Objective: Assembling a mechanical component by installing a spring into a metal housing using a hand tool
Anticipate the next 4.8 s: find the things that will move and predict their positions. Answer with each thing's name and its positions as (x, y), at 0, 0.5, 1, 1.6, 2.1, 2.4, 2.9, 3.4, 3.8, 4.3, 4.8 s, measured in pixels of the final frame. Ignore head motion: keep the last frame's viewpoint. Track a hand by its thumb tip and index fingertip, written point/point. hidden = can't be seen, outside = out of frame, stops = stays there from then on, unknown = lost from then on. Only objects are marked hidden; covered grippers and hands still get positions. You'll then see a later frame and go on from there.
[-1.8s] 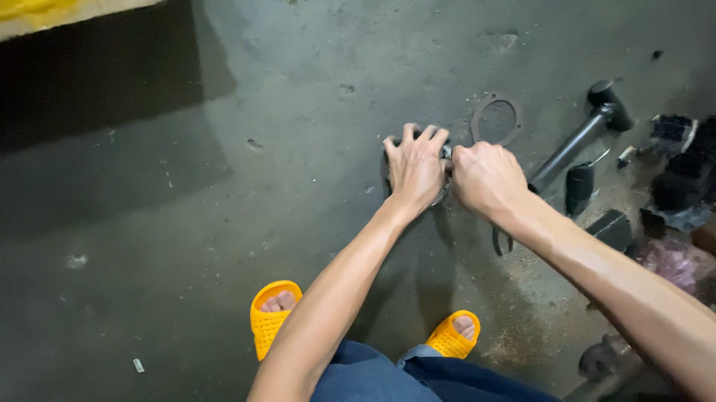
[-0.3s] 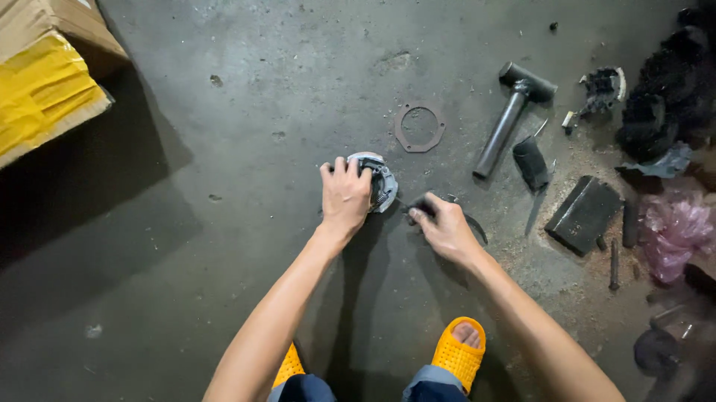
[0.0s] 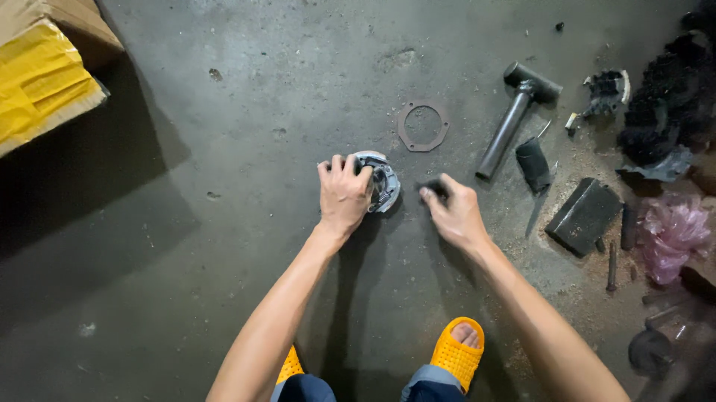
round metal clutch housing: (369, 182) (365, 190) (367, 189) (369, 187) (367, 188) (367, 189) (366, 192) (374, 193) (394, 186) (390, 170) (386, 159)
thin metal hook tool: (431, 194) (408, 210) (399, 177) (393, 180) (390, 179) (388, 178) (375, 168) (420, 141) (544, 223) (539, 219) (539, 219)
black pliers: (473, 221) (473, 221) (473, 221) (473, 221) (473, 221) (473, 221) (473, 221) (473, 221) (473, 221) (440, 198) (425, 180)
left hand: (368, 174)/(365, 178) (371, 178)/(372, 177) (375, 178)/(372, 178) (391, 189)/(366, 151) (387, 181)/(369, 155) (385, 179)/(372, 159) (378, 175)/(369, 163) (389, 180)/(378, 162) (392, 222)/(376, 161) (376, 206)/(371, 134) (367, 195)/(371, 129)
right hand: (422, 194)/(425, 194) (407, 213)/(409, 211) (412, 182)/(407, 177) (402, 184)/(404, 185) (397, 182)/(399, 186) (396, 182)/(400, 186) (386, 172)/(398, 177) (429, 151)/(437, 138) (492, 215)/(510, 192) (447, 209)/(454, 213) (438, 194)/(436, 201)

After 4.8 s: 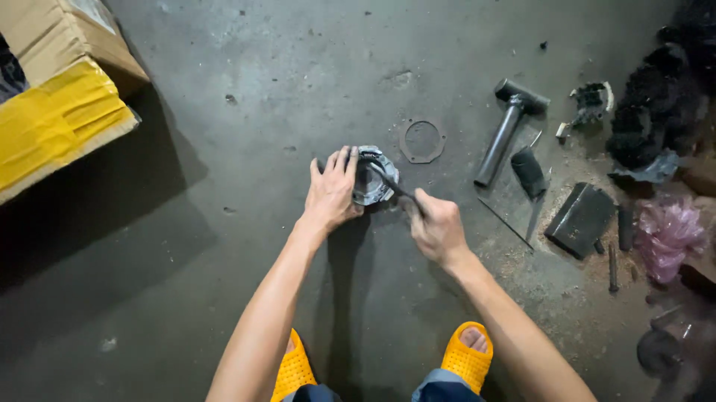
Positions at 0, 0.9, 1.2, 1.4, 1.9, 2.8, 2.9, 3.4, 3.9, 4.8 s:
flat metal ring plate: (422, 141) (422, 141) (422, 141) (422, 141) (422, 141) (418, 140) (427, 154) (358, 190) (356, 197) (434, 167)
black pliers: (396, 188) (396, 184) (401, 182) (402, 178) (434, 195) (444, 207) stops
left hand: (355, 210)/(355, 149) (363, 202)/(336, 152) (333, 203)/(355, 149) (371, 205)/(331, 149) (373, 202)/(333, 155) (359, 196)/(335, 171) (359, 200)/(339, 177) (330, 179)/(333, 185) (333, 193)/(332, 192) (356, 196)/(324, 155)
right hand: (414, 203)/(412, 209) (411, 192)/(411, 201) (413, 192)/(417, 202) (414, 184)/(412, 193) (442, 200)/(441, 194) (438, 144)/(438, 134) (448, 138)/(449, 129) (382, 183)/(379, 176) (376, 204)/(378, 200) (441, 176)/(445, 179)

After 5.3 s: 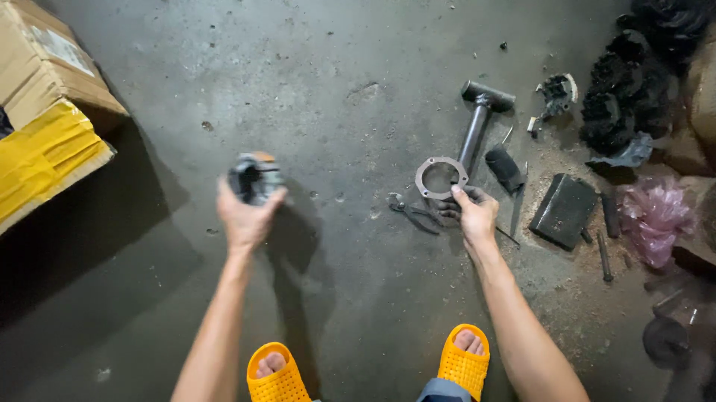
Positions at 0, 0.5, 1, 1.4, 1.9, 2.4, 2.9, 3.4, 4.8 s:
round metal clutch housing: (255, 179) (284, 196) (357, 200) (356, 202) (353, 208) (352, 207) (351, 205) (351, 199) (354, 195)
flat metal ring plate: (441, 179) (422, 216) (408, 254) (408, 254) (408, 254) (408, 254) (408, 254) (406, 257) (358, 201)
left hand: (290, 189)/(246, 172) (312, 221)/(261, 179) (365, 230)/(344, 173) (360, 237)/(335, 178) (353, 237)/(336, 184) (347, 239)/(336, 184) (346, 236)/(335, 181) (344, 217)/(330, 182) (327, 213)/(328, 209)
right hand: (457, 188)/(456, 190) (442, 218)/(442, 224) (460, 202)/(470, 204) (465, 196)/(494, 173) (513, 93)/(514, 89) (473, 98)/(477, 102) (413, 157)/(416, 152) (413, 251)/(418, 224) (382, 209)/(382, 208)

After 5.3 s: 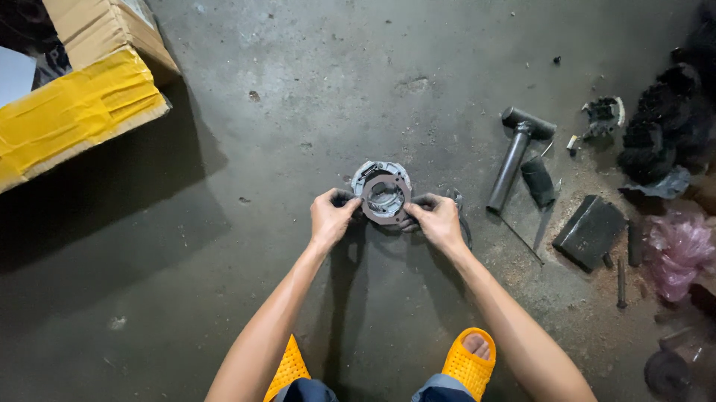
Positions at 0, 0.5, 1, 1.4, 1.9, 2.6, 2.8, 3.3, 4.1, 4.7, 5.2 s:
flat metal ring plate: (386, 199) (384, 192) (379, 188) (380, 187) (381, 184) (409, 184) stops
black pliers: (460, 217) (460, 217) (460, 217) (460, 217) (460, 217) (470, 200) (468, 195) (449, 194) (540, 172) (438, 192) (427, 199)
left hand: (357, 202)/(354, 199) (355, 202)/(353, 201) (356, 204)/(353, 204) (354, 186)/(349, 186) (354, 186)/(351, 186) (396, 150)/(393, 142) (416, 129)/(414, 132) (419, 133)/(416, 130) (386, 160)/(389, 148) (394, 181)/(393, 174) (410, 190)/(411, 183)
right hand: (409, 205)/(410, 205) (406, 195)/(409, 192) (404, 186)/(412, 186) (405, 190)/(411, 186) (405, 183)/(409, 182) (460, 208)/(475, 191) (456, 206)/(474, 192) (442, 207)/(456, 191) (504, 177)/(513, 156) (437, 202)/(432, 219) (427, 208)/(434, 229)

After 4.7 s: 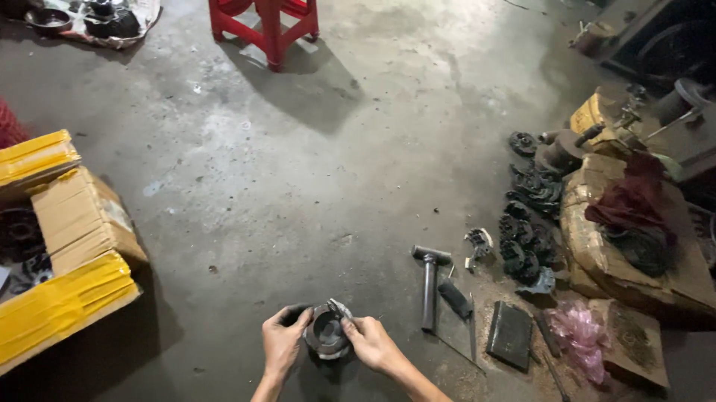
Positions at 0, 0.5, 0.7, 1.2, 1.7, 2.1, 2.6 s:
left hand: (310, 314)/(310, 308) (320, 319)/(320, 313) (323, 323)/(320, 308) (323, 317)/(322, 319) (323, 320)/(322, 322) (334, 322)/(333, 322) (327, 320)/(331, 321)
right hand: (346, 325)/(348, 341) (338, 332)/(349, 350) (338, 334)/(349, 344) (337, 330)/(344, 348) (340, 321)/(340, 326) (332, 323)/(336, 323) (344, 321)/(342, 322)

